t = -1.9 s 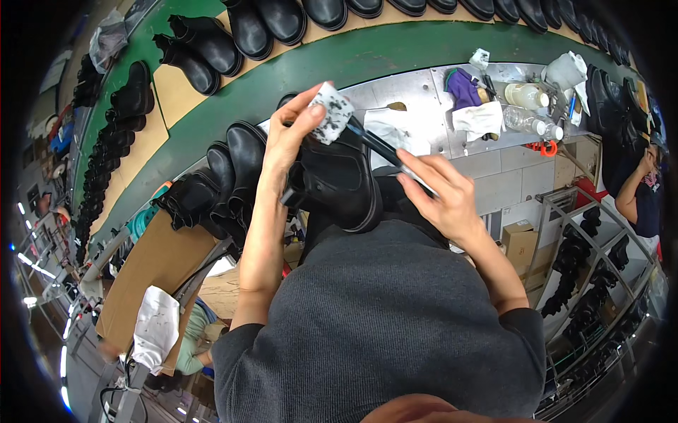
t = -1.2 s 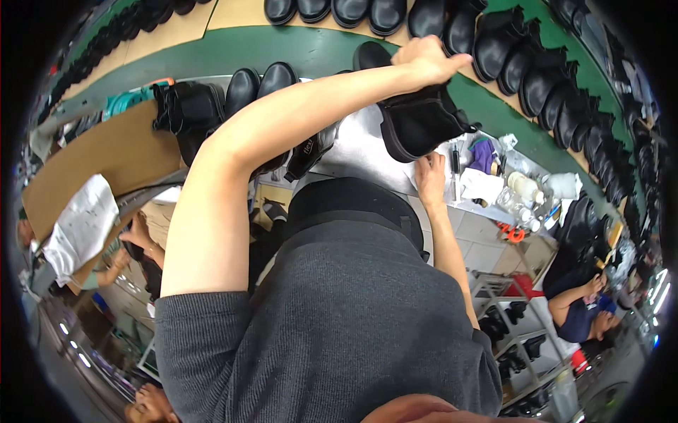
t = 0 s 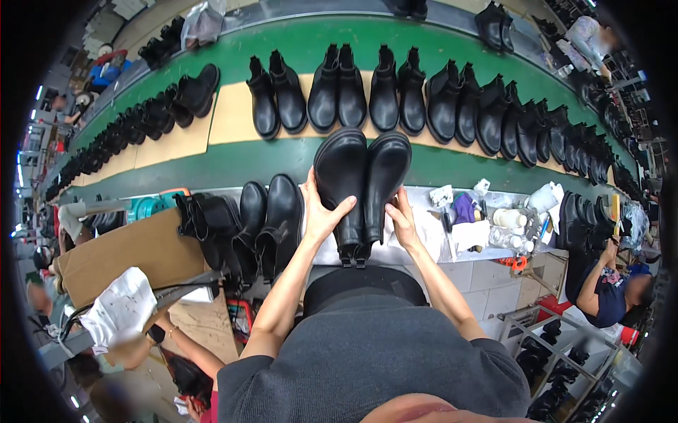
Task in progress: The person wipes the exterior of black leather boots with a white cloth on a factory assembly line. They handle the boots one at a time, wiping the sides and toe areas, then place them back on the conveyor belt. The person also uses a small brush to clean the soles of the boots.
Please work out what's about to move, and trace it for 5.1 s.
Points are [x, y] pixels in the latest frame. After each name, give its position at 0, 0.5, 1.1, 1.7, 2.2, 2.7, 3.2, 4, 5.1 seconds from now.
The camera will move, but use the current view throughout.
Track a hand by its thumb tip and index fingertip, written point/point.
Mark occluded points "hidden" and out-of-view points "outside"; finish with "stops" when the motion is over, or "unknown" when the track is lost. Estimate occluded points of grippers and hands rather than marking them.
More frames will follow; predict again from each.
black leather ankle boot (right foot): [385, 185] [404, 204] [402, 188] [385, 149] [385, 143] [389, 145] [397, 187] [368, 241] [368, 241]
black leather ankle boot (left foot): [342, 188] [329, 215] [346, 207] [346, 150] [346, 142] [353, 143] [367, 177] [361, 178] [394, 185]
white wiping cloth: [424, 231] [424, 231] [424, 231] [424, 231] [424, 231] [424, 231] [424, 231] [430, 227] [488, 272]
left hand: [352, 199]/[312, 168] [311, 184]/[344, 176] [319, 190]/[330, 170] [318, 164]/[338, 159] [317, 163]/[335, 161] [318, 168]/[338, 172] [317, 194]/[342, 191] [318, 199]/[308, 186] [342, 194]/[324, 177]
right hand: [386, 207]/[394, 178] [384, 207]/[383, 185] [417, 185]/[424, 165] [413, 158]/[395, 158] [411, 152]/[398, 160] [408, 154]/[397, 161] [400, 196]/[387, 191] [423, 250]/[424, 244] [471, 269]/[488, 256]

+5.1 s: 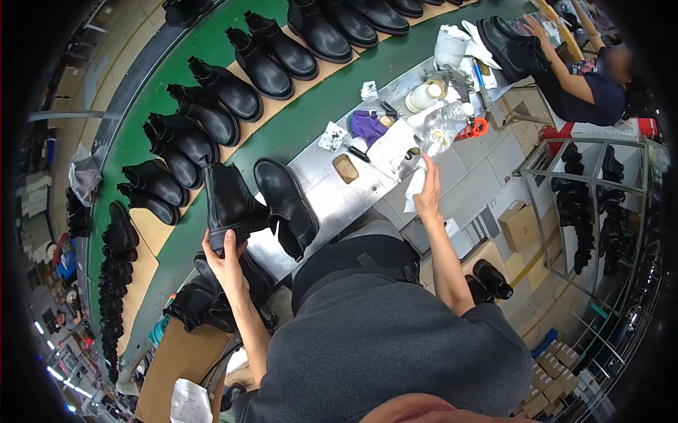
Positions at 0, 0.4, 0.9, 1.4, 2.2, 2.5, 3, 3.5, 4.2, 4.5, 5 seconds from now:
black leather ankle boot (left foot): [231, 206] [233, 211] [236, 215] [234, 210] [236, 212] [234, 210] [233, 214] [215, 221] [213, 220] [219, 208] [224, 215]
white wiping cloth: [415, 188] [428, 154] [287, 239] [214, 246] [231, 222] [235, 226] [245, 215] [236, 221] [237, 222] [233, 203] [322, 180]
clear plastic bottle: [438, 137] [445, 117] [437, 122] stops
left hand: [227, 231]/[213, 225] [238, 235]/[220, 232] [260, 235]/[233, 236] [265, 223]/[231, 232] [267, 215]/[234, 227] [263, 220]/[231, 230] [260, 223]/[229, 229] [233, 232]/[217, 234] [230, 236]/[218, 237] [236, 223]/[221, 226] [231, 238]/[214, 239]
right hand: [422, 176]/[427, 153] [434, 128]/[435, 116] [300, 203]/[272, 173] [242, 211]/[227, 198] [234, 205]/[224, 192] [239, 216]/[227, 202] [238, 214]/[223, 202] [219, 228]/[201, 216] [211, 237]/[200, 225] [216, 192]/[204, 186] [377, 133]/[377, 120]

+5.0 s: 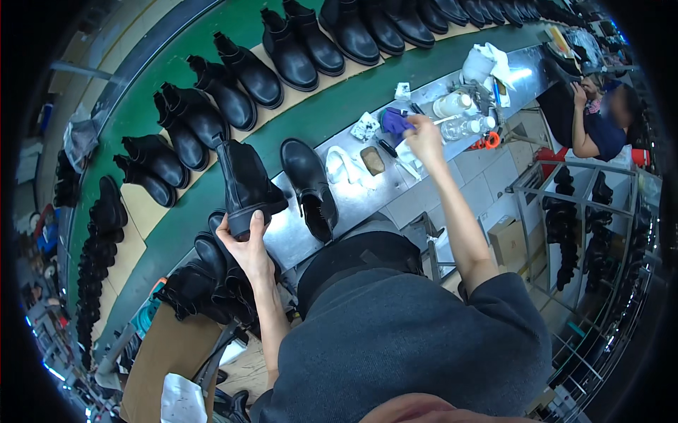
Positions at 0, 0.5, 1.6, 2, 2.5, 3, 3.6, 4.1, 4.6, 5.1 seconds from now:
black leather ankle boot (left foot): [250, 187] [258, 175] [254, 181] [256, 176] [259, 172] [257, 170] [249, 171] [240, 177] [232, 178] [264, 207]
white folded cloth: [409, 157] [409, 157] [419, 145] [420, 151] [459, 116] [419, 140] [295, 208] [278, 208] [271, 207] [413, 125]
bottle of cream-coloured liquid: [451, 105] [451, 105] [451, 105] [451, 105] [451, 104] [435, 108] [451, 102] stops
left hand: [256, 213]/[232, 214] [263, 200]/[236, 199] [253, 205]/[232, 202] [253, 202]/[234, 198] [255, 199]/[235, 197] [255, 199]/[234, 196] [288, 202]/[232, 200] [277, 207]/[231, 205] [264, 214]/[220, 210] [269, 240]/[259, 226]
right hand: [408, 131]/[409, 119] [410, 123]/[420, 116] [426, 139]/[439, 126] [422, 144]/[418, 137] [455, 110]/[455, 105] [419, 144]/[420, 123] [274, 187]/[271, 157] [261, 190]/[261, 168] [251, 194]/[253, 163] [416, 114]/[418, 102]

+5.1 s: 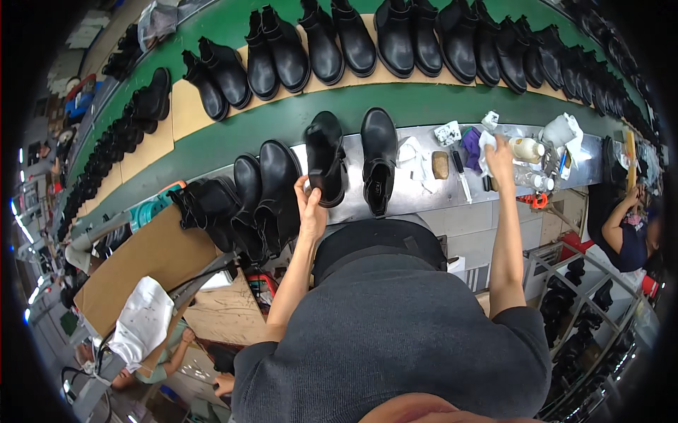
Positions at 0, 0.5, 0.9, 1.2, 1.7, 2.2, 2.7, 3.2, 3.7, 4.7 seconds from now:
black leather ankle boot (right foot): [378, 159] [377, 163] [396, 177] [400, 180] [408, 194] [412, 189] [429, 150] [414, 160] [355, 193] [386, 197]
black leather ankle boot (left foot): [325, 159] [331, 169] [326, 191] [328, 194] [328, 208] [330, 204] [306, 178] [320, 167] [324, 161] [337, 146]
left hand: [316, 191]/[310, 174] [345, 147]/[304, 129] [330, 150]/[316, 141] [331, 144]/[323, 143] [325, 149]/[336, 148] [330, 147]/[348, 144] [323, 148]/[342, 119] [321, 137]/[290, 127] [321, 143]/[340, 140] [359, 139]/[374, 137]
right hand: [492, 143]/[498, 135] [357, 145]/[393, 111] [373, 143]/[388, 102] [373, 139]/[384, 106] [386, 132]/[385, 116] [391, 132]/[381, 115] [401, 111]/[366, 106] [414, 100]/[405, 73] [485, 121]/[487, 116] [434, 165]/[432, 156]

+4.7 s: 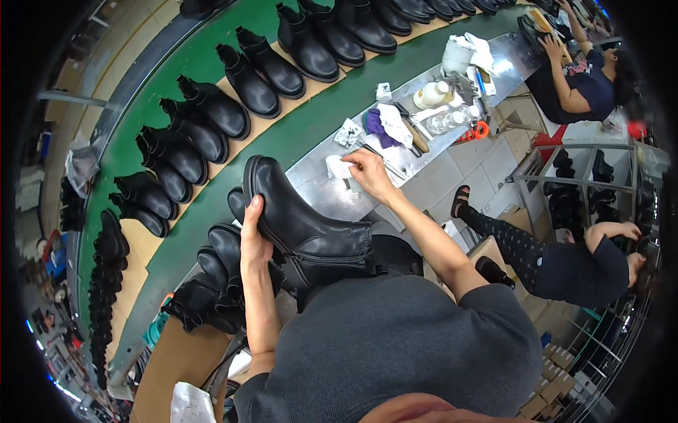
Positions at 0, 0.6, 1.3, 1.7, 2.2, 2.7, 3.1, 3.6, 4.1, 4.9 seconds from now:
black leather ankle boot (right foot): [305, 231] [308, 221] [322, 215] [331, 217] [335, 217] [332, 225] [330, 228] [328, 226] [328, 224] [332, 221]
white wiping cloth: [340, 167] [381, 148] [430, 174] [451, 137] [360, 185] [362, 200] [356, 185] [356, 178] [361, 170] [360, 200]
clear plastic bottle: [446, 122] [446, 122] [449, 135] [444, 131] [435, 124] stops
left hand: [255, 198]/[274, 184] [264, 190]/[268, 173] [273, 149]/[302, 147] [277, 139]/[303, 136] [280, 144]/[304, 142] [280, 149]/[302, 146] [277, 152]/[302, 147] [276, 152]/[301, 146] [277, 151]/[297, 139] [279, 144]/[300, 139]
right hand: [354, 167]/[347, 160] [407, 151]/[402, 147] [432, 172]/[436, 148] [453, 114]/[450, 104] [316, 164]/[301, 134] [316, 168]/[298, 141] [314, 157]/[301, 142] [314, 158]/[301, 142] [312, 146]/[301, 142] [318, 172]/[302, 145]

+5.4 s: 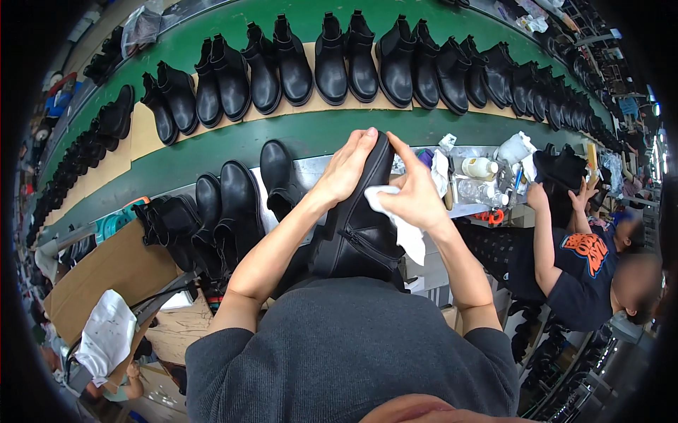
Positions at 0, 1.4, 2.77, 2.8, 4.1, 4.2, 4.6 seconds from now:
black leather ankle boot (right foot): [360, 222] [355, 216] [352, 214] [351, 215] [343, 211] [338, 211] [365, 192]
black leather ankle boot (left foot): [281, 178] [281, 178] [281, 178] [281, 178] [281, 178] [281, 178] [284, 192]
white wiping cloth: [403, 225] [372, 187] [372, 187] [372, 187] [372, 187] [372, 187] hidden
white folded cloth: [440, 172] [481, 177] [377, 189] [382, 181] [428, 177] [417, 186] [417, 186]
left hand: [366, 128]/[373, 137] [345, 123]/[360, 137] [335, 128]/[352, 137] [335, 128]/[351, 138] [301, 124]/[342, 135] [291, 124]/[337, 131] [294, 187]/[259, 154]
right hand: [378, 188]/[387, 138] [490, 165]/[489, 164] [360, 165]/[356, 124] [359, 166]/[356, 123] [430, 160]/[434, 154] [407, 163]/[422, 138] [379, 162]/[334, 168]

